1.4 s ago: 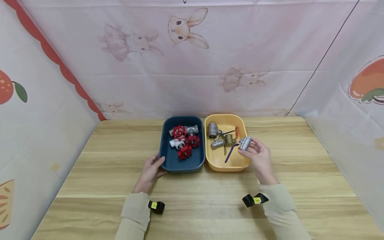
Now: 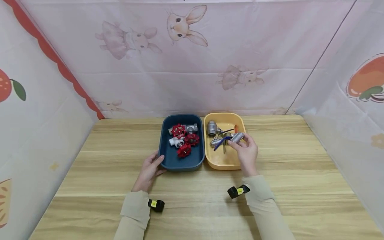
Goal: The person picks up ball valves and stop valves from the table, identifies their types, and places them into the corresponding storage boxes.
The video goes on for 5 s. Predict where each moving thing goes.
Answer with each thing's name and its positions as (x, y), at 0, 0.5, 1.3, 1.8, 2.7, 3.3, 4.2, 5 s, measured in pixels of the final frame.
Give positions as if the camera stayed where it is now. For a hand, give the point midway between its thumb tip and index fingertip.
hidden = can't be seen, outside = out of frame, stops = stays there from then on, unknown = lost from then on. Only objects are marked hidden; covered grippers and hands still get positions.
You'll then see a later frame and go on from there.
silver ball valve with blue lever handle: (236, 139) (231, 137) (228, 129) (225, 131) (219, 143) (220, 146) stops
right hand: (231, 137) (227, 136) (224, 128) (221, 131) (215, 143) (216, 144) (218, 134) (220, 134)

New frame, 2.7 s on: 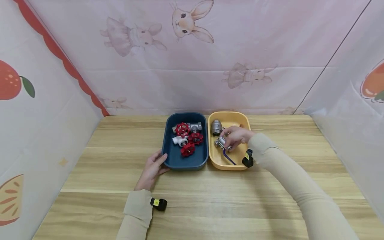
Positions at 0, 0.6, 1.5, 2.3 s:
right hand: (219, 143) (221, 144) (222, 134) (225, 133)

